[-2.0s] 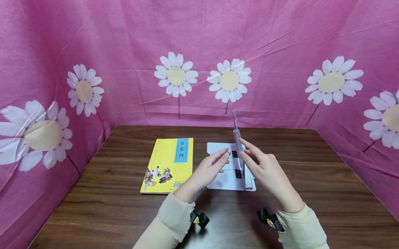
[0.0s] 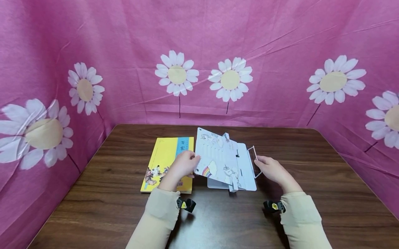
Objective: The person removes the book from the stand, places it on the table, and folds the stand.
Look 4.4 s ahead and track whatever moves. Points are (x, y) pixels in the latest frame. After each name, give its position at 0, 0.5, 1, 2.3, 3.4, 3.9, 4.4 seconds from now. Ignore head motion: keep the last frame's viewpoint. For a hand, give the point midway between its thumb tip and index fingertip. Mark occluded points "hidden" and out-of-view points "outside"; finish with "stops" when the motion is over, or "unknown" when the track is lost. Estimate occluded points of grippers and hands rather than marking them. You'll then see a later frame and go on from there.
left hand: (203, 161) (201, 164) (201, 164) (201, 165) (202, 171) (202, 176) (201, 176)
right hand: (261, 160) (261, 161) (259, 162) (242, 172) (247, 172) stops

